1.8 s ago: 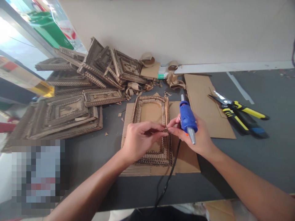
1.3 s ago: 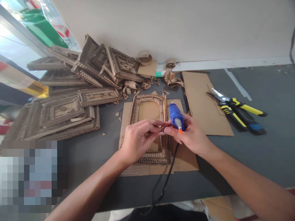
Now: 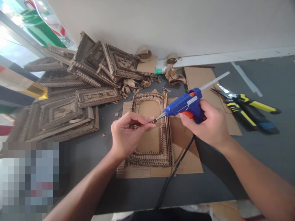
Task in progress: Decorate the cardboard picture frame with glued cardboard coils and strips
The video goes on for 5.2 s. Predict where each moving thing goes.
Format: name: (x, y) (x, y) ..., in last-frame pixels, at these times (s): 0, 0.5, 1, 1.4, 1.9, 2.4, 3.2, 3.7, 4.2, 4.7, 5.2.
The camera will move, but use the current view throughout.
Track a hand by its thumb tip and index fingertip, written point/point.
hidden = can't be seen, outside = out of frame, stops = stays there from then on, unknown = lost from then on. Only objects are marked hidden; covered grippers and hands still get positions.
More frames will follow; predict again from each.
left hand: (157, 125)/(146, 125) (156, 125)/(145, 125) (156, 123)/(144, 123) (154, 124)/(144, 123) (154, 124)/(144, 122) (153, 123)/(143, 122) stops
right hand: (182, 115)/(195, 117) (183, 115)/(196, 119) (183, 114)/(198, 119) (184, 113)/(197, 118) (184, 113)/(192, 115) (185, 112)/(192, 115) (186, 113)/(194, 117) (187, 112)/(191, 114) (188, 112)/(189, 110) stops

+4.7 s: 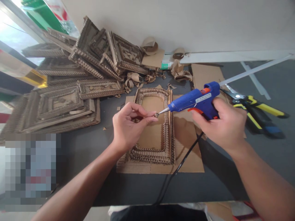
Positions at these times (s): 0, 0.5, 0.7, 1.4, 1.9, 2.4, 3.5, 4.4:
blue hot glue gun: (198, 98) (196, 98) (196, 98) (196, 99) (195, 100) (194, 100) (193, 100) (190, 99)
small cardboard coil: (156, 115) (156, 116) (156, 116) (156, 116) (155, 115) (153, 112) (153, 110) (140, 103)
left hand: (158, 118)/(144, 116) (158, 118)/(146, 116) (157, 118)/(145, 117) (158, 119)/(148, 118) (157, 118)/(147, 116) (151, 113)/(151, 114) (148, 112)/(152, 112) (138, 105)/(142, 106)
right hand: (194, 109)/(197, 109) (194, 109)/(196, 109) (192, 109)/(196, 109) (193, 110)/(201, 115) (193, 110)/(205, 117) (191, 111)/(204, 116) (190, 111)/(203, 116) (185, 110)/(199, 114)

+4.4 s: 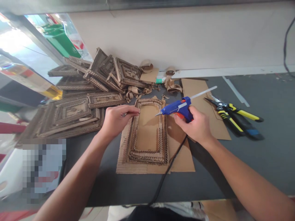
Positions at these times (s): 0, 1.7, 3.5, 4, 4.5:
blue hot glue gun: (179, 107) (178, 107) (198, 95) (206, 91) (202, 94)
small cardboard coil: (139, 111) (150, 104) hidden hidden hidden
left hand: (136, 113)/(140, 113) (143, 111)/(150, 108) (141, 111)/(146, 113) stops
right hand: (175, 116)/(187, 119) (175, 116)/(186, 118) (191, 101)/(195, 105) (198, 97)/(203, 103) (193, 100)/(197, 104)

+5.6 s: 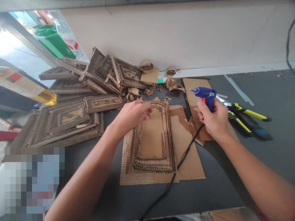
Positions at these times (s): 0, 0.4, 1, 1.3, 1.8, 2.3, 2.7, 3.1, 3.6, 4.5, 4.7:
blue hot glue gun: (206, 95) (204, 95) (202, 97) (182, 108) (170, 110) (168, 111) (168, 110) (167, 110) (167, 109) (171, 112) (173, 111)

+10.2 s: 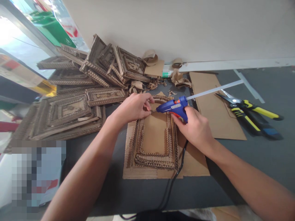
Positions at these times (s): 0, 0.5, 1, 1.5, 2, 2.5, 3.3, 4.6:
blue hot glue gun: (175, 106) (175, 106) (174, 106) (174, 107) (174, 107) (175, 107) (179, 106) (191, 101)
left hand: (147, 112)/(153, 105) (146, 112)/(153, 105) (146, 112)/(153, 104) (146, 112)/(154, 104) (146, 112)/(155, 104) (146, 112)/(154, 105) (147, 111)/(153, 106) (143, 130)/(138, 133)
right hand: (174, 115)/(180, 114) (173, 116)/(180, 114) (173, 115)/(180, 113) (173, 115)/(180, 113) (173, 115)/(180, 111) (173, 115)/(179, 113) (176, 114)/(184, 108) (187, 110)/(190, 113)

